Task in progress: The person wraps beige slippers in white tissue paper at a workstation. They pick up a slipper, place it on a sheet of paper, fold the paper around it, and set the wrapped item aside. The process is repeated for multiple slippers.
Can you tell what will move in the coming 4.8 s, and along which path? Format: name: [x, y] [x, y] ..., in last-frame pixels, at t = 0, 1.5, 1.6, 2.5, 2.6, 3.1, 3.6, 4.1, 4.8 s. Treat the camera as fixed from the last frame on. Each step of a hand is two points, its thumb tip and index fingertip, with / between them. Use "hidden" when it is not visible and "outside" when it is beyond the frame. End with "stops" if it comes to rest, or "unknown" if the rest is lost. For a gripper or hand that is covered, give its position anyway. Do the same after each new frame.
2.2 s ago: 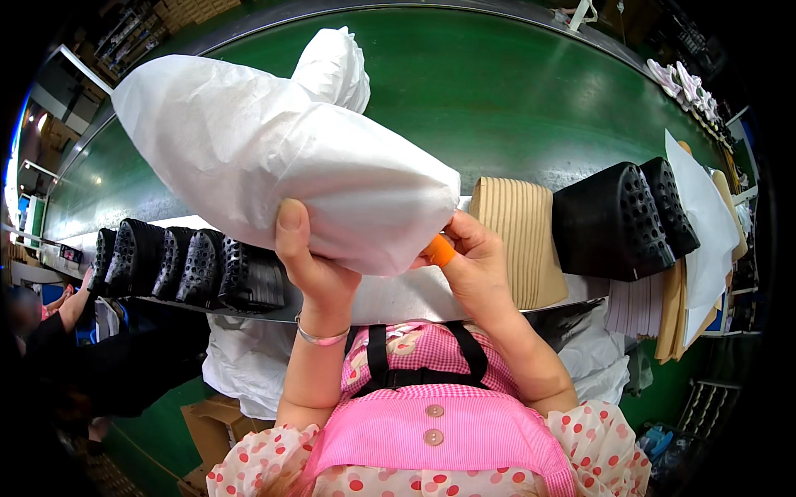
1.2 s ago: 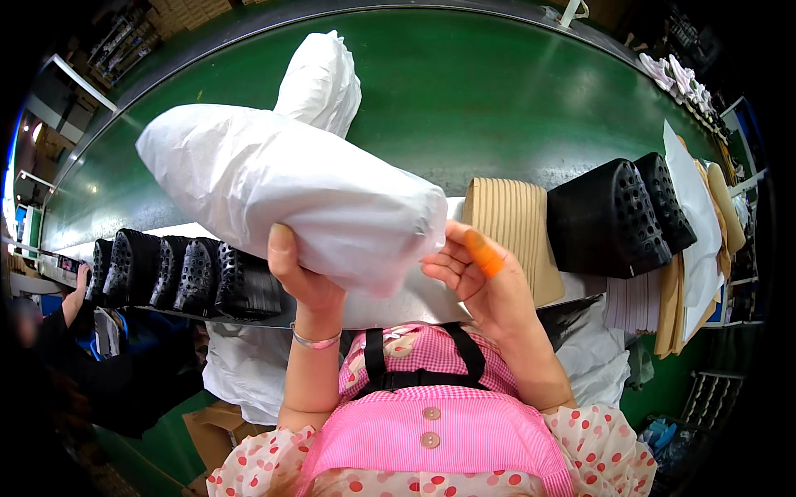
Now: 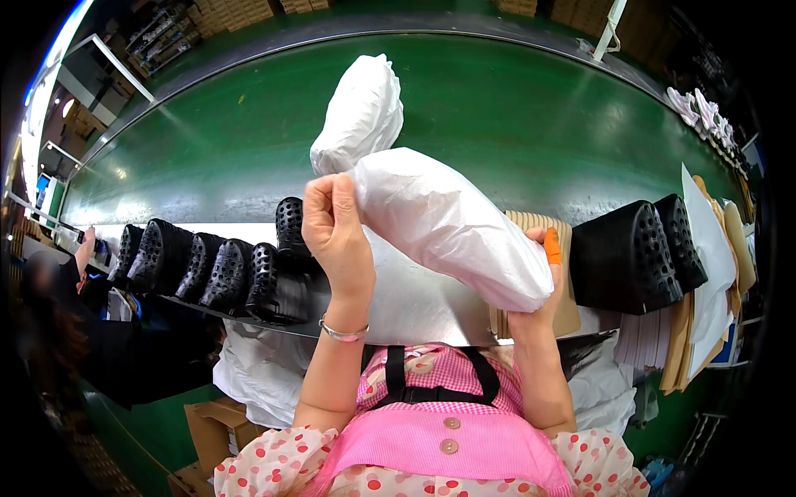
slipper wrapped in white tissue paper: [450, 227] [445, 231] [445, 233] [405, 228] [398, 229] [426, 337] [427, 357] [448, 342] [444, 221]
left hand: [337, 182]/[351, 185] [378, 184]/[406, 176] [380, 183]/[407, 176] [347, 166]/[378, 160] [341, 168]/[375, 163] [403, 260]/[419, 288] [407, 272]/[428, 294] [444, 305]/[428, 255] [425, 335]/[356, 209]
right hand: [552, 235]/[530, 237] [477, 296]/[469, 269] [464, 307]/[462, 280] [465, 340]/[452, 273] [470, 346]/[450, 277] [453, 255]/[451, 222] [420, 273]/[443, 268] [427, 206]/[426, 262] [472, 106]/[471, 132]

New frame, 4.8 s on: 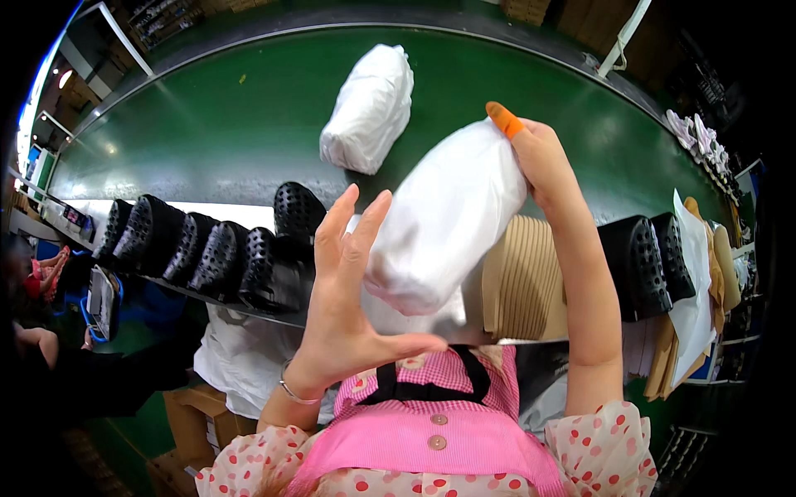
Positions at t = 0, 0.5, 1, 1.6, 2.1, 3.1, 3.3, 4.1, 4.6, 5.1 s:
slipper wrapped in white tissue paper: [448, 217] [358, 102] [362, 120] [368, 112] stops
beige slipper: hidden hidden hidden hidden [485, 276] [477, 274] [449, 281] [491, 280] hidden hidden
white tissue paper sheet: [694, 286] [694, 286] [694, 286] [694, 286] [694, 286] [694, 286] [694, 286] [691, 273] [432, 249] [424, 231]
left hand: [437, 329]/[378, 197] [360, 127]/[305, 96] [366, 98]/[340, 75] [353, 120]/[343, 105] [489, 239]/[491, 244] [475, 253]/[478, 255] [414, 254]/[425, 254] [434, 232]/[456, 232] [436, 239]/[447, 231] [418, 250]/[422, 228]
right hand: [490, 107]/[484, 132] [381, 26]/[384, 38] [368, 50]/[370, 53] [428, 79]/[431, 68] [514, 254]/[508, 236] [502, 260]/[500, 243] [505, 260]/[503, 245] [715, 247]/[719, 245] [438, 386]/[433, 375] [457, 259]/[479, 199]

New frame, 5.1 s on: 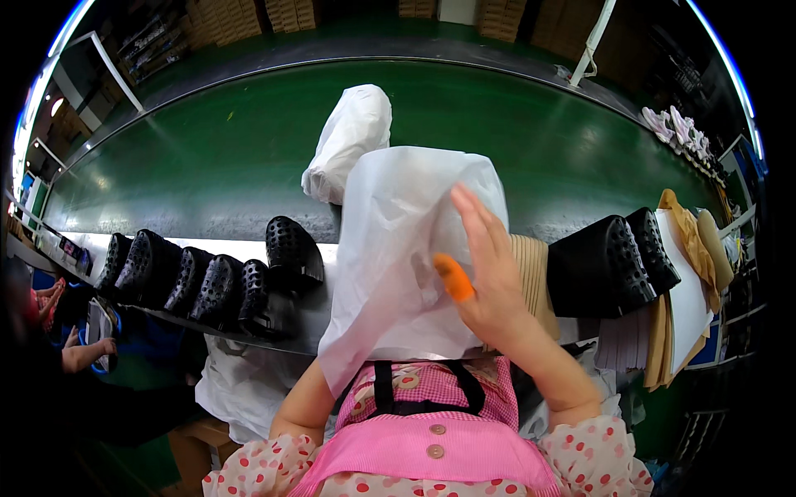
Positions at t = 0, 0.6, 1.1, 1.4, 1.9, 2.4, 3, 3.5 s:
white tissue paper sheet: [408, 255] [406, 266] [400, 289] [411, 274] [434, 235] [402, 254] [386, 251] [378, 231]
left hand: [401, 271]/[404, 251] [391, 277]/[396, 251] [388, 277]/[394, 253] [298, 237]/[322, 228] [409, 277]/[383, 232] [363, 244]/[377, 226] [353, 256]/[366, 217] [335, 218]/[362, 199]
right hand: [435, 276]/[449, 220] [456, 269]/[454, 236] [439, 293]/[435, 259] [446, 279]/[444, 257] [439, 268]/[456, 237] [461, 266]/[425, 261] [454, 275]/[418, 277] [429, 303]/[457, 254]

